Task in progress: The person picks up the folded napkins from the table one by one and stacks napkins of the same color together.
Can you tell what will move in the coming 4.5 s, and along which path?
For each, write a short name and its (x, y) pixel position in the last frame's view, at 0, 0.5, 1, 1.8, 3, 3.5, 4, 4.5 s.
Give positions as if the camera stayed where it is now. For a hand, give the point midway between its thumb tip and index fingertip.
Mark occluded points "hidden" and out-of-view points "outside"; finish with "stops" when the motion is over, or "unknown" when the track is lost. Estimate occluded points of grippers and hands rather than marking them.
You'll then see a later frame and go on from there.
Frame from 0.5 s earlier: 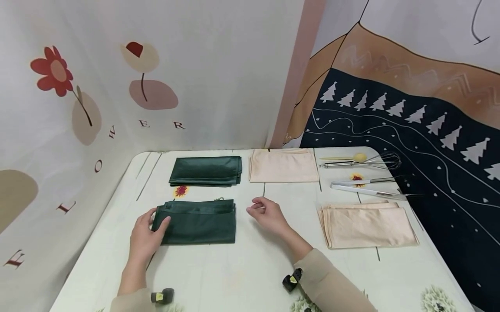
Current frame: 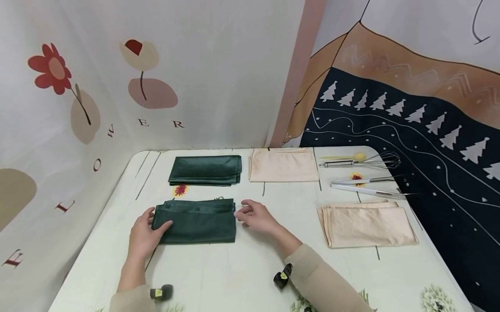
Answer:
folded dark green napkin: (194, 222) (194, 222) (192, 221) (192, 222) (195, 221) (195, 220) (198, 212) (202, 200)
left hand: (153, 216) (156, 218) (153, 214) (147, 210) (156, 222) (155, 223) (157, 213) (160, 202)
right hand: (230, 209) (222, 211) (220, 208) (224, 218) (224, 220) (223, 225) (223, 216) (228, 204)

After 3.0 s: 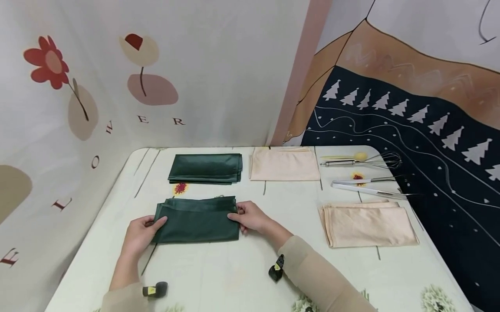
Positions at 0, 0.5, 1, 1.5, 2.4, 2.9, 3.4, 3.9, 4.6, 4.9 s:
folded dark green napkin: (196, 220) (196, 218) (199, 211) (203, 199) (205, 178) (205, 168) stops
left hand: (156, 220) (155, 222) (157, 212) (160, 200) (164, 178) (167, 166) (168, 161) (168, 162) stops
right hand: (225, 218) (224, 224) (224, 215) (229, 203) (230, 183) (230, 168) (227, 164) (229, 163) (229, 164) (230, 167)

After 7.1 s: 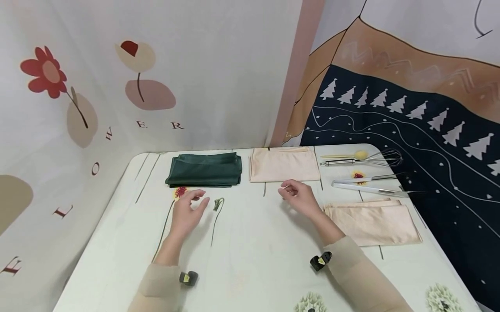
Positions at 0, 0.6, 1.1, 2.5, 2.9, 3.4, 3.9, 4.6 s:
left hand: (200, 197) (229, 200) (245, 204) (294, 210) (309, 214) (319, 219) (317, 218) (333, 224)
right hand: (273, 188) (292, 194) (307, 199) (371, 194) (391, 198) (399, 203) (397, 217) (395, 219)

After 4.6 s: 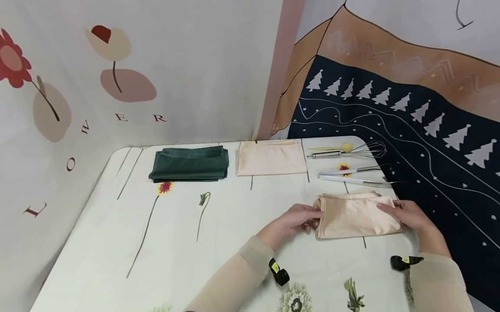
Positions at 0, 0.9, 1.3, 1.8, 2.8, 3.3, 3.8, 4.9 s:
folded peach napkin: (359, 216) (358, 217) (357, 217) (356, 216) (359, 213) (355, 208) (347, 203) (329, 186)
left hand: (319, 217) (321, 221) (319, 220) (316, 220) (319, 216) (316, 212) (309, 205) (288, 185)
right hand: (378, 210) (376, 207) (378, 209) (378, 208) (383, 204) (379, 200) (372, 195) (355, 179)

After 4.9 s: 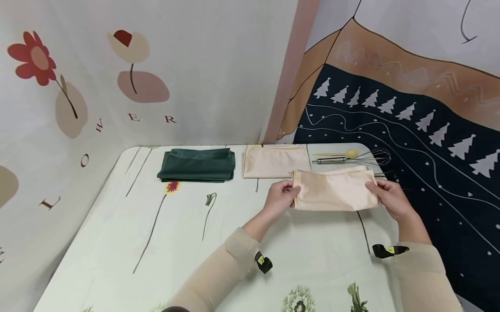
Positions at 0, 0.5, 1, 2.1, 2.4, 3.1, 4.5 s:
folded peach napkin: (334, 190) (321, 182) (306, 173) (282, 157) (279, 157) (277, 160) (277, 162)
left hand: (294, 188) (281, 180) (268, 170) (247, 154) (242, 152) (240, 161) (241, 170)
right hand: (361, 183) (347, 177) (332, 168) (307, 152) (302, 153) (304, 164) (303, 169)

